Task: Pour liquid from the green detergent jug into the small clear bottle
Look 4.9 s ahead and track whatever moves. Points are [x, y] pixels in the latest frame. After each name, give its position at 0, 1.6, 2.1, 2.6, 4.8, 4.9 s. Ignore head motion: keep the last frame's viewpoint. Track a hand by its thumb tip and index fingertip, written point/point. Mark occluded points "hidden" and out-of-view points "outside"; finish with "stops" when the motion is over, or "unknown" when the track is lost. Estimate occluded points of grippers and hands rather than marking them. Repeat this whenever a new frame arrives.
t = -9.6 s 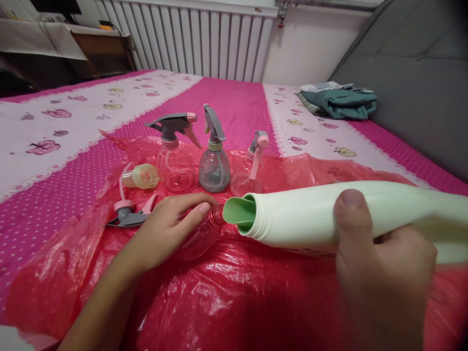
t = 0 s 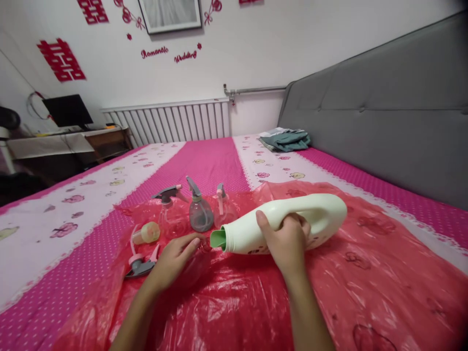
pale green detergent jug: [285, 224] [297, 228] [300, 224] [303, 222] hidden hidden
left hand: [202, 237]/[209, 241] [201, 224]/[201, 215] [206, 231]/[213, 238] [213, 249]/[207, 239] [210, 254]/[212, 248] [210, 253]/[211, 249]
right hand: [259, 208]/[268, 217] [300, 192]/[308, 208] unknown

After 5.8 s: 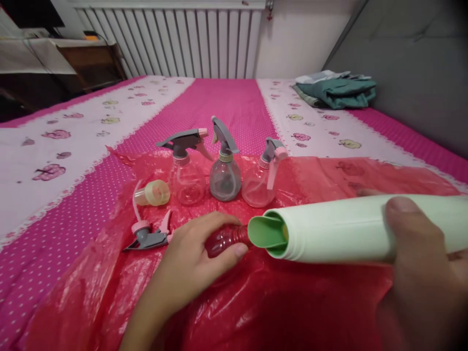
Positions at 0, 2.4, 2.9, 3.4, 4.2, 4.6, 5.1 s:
small clear bottle without sprayer: [214, 246] [217, 250] [214, 257] [214, 252] [215, 247] stops
left hand: [246, 242]/[242, 230] [250, 246]/[248, 233] [254, 253]/[242, 239] [251, 245]/[239, 240] [252, 242]/[239, 232] [253, 243]/[240, 234] [254, 244]/[242, 235]

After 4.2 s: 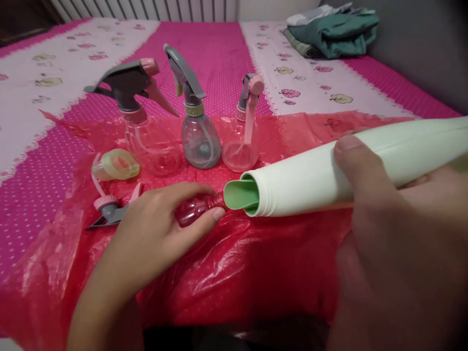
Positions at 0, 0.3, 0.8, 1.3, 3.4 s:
pale green detergent jug: [369, 166] [369, 165] [371, 165] [373, 164] [378, 161]
left hand: [224, 207]/[214, 199] [225, 208]/[214, 201] [226, 208]/[216, 201] [224, 206]/[217, 199] [219, 197]/[218, 204]

